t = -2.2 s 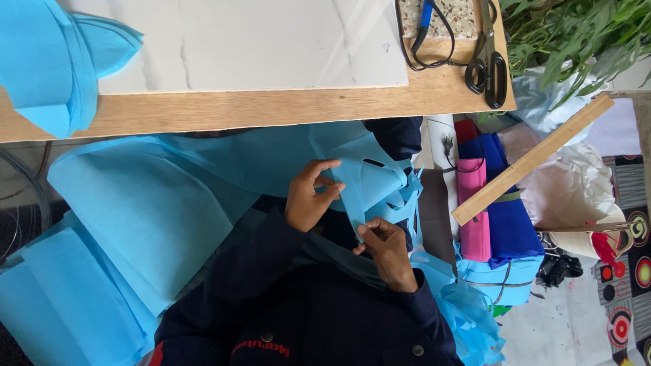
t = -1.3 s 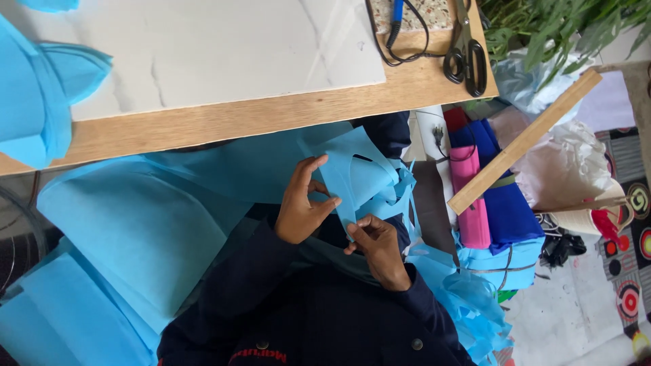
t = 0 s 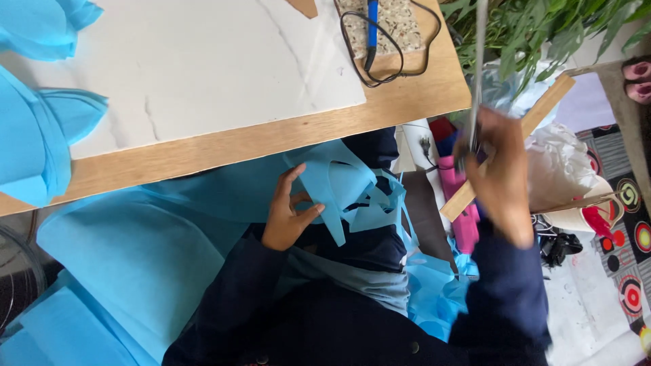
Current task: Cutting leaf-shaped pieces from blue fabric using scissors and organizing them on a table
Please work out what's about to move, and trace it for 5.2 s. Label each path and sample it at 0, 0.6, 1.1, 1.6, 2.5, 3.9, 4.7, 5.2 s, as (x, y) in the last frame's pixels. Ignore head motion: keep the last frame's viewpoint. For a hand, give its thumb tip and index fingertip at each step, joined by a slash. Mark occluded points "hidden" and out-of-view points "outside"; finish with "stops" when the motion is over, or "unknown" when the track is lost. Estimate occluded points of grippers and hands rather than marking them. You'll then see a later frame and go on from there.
black-handled scissors: (474, 112) (387, 282) (362, 255) (359, 253) (359, 257) (355, 258) (351, 262) (349, 260)
blue fabric sheet with cut-out holes: (344, 183) (348, 183) (360, 190) (359, 190) (358, 192) (358, 196) (352, 200) (352, 200)
leaf-shaped blue fabric piece: (328, 206) (330, 208) (339, 220) (338, 221) (335, 225) (333, 231) (327, 236) (325, 237)
left hand: (321, 204)/(304, 168) (322, 206)/(305, 168) (334, 217)/(320, 177) (335, 218)/(320, 177) (333, 221)/(320, 177) (330, 215)/(325, 187) (326, 218)/(316, 180) (322, 219)/(312, 214)
right hand: (472, 157)/(473, 119) (397, 276)/(382, 289) (362, 286)/(354, 259) (359, 286)/(354, 257) (360, 295)/(355, 257) (354, 290)/(352, 257) (351, 299)/(349, 260) (349, 297)/(346, 260)

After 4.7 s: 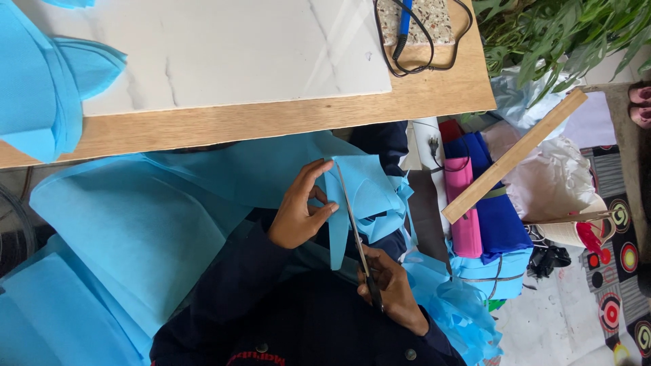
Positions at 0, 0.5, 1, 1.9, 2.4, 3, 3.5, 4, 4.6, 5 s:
black-handled scissors: (360, 249) (356, 247) (356, 248) (356, 245) (353, 245) (350, 251) (344, 247) stops
blue fabric sheet with cut-out holes: (366, 187) (363, 187) (363, 188) (363, 192) (360, 192) (349, 193) (346, 195) stops
leaf-shaped blue fabric piece: (337, 222) (334, 222) (333, 225) (335, 231) (329, 235) (314, 245) (312, 254) (308, 258) (303, 264) (299, 270)
left hand: (337, 203)/(331, 164) (333, 204)/(323, 197) (333, 206)/(334, 190) (337, 216)/(340, 197) (333, 217)/(337, 197) (316, 224)/(322, 206) (318, 235)/(324, 214) (314, 237)/(320, 211) (310, 247)/(321, 219) (306, 249)/(319, 222)
right hand: (355, 286)/(354, 248) (352, 284)/(351, 248) (355, 283)/(353, 248) (353, 280)/(348, 244) (351, 282)/(349, 244) (353, 290)/(345, 252) (347, 287)/(339, 250) (347, 290)/(339, 248) (350, 292)/(339, 250) (360, 296)/(341, 257)

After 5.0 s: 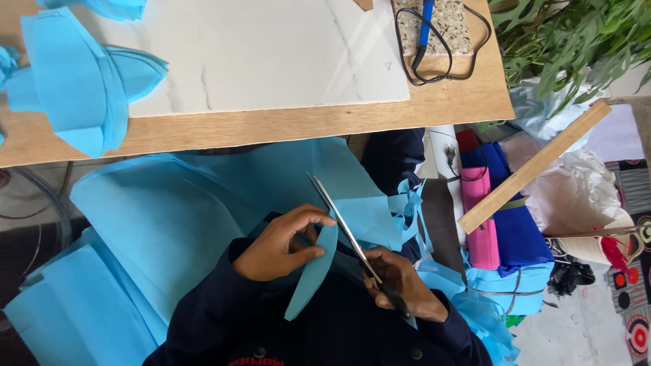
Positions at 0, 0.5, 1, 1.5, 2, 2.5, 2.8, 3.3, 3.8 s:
black-handled scissors: (360, 254) (358, 256) (358, 257) (360, 259) (420, 257) (438, 221) (424, 215) (436, 220) hidden
leaf-shaped blue fabric piece: (315, 270) (308, 279) (304, 281) (304, 281) (313, 250) (330, 207) (327, 201) (321, 197) (276, 173)
left hand: (322, 251)/(335, 225) (317, 261)/(334, 237) (317, 261)/(336, 236) (318, 263)/(339, 237) (317, 237)/(323, 217) (332, 189)/(319, 174) (328, 178)/(332, 171) (319, 183)/(324, 159) (250, 163)/(264, 131)
right hand: (374, 299)/(356, 260) (372, 302)/(354, 258) (377, 305)/(353, 258) (381, 305)/(356, 259) (425, 248)/(411, 270) (427, 239)/(444, 227) (413, 237)/(427, 224) (441, 219)/(442, 200) (289, 181)/(311, 198)

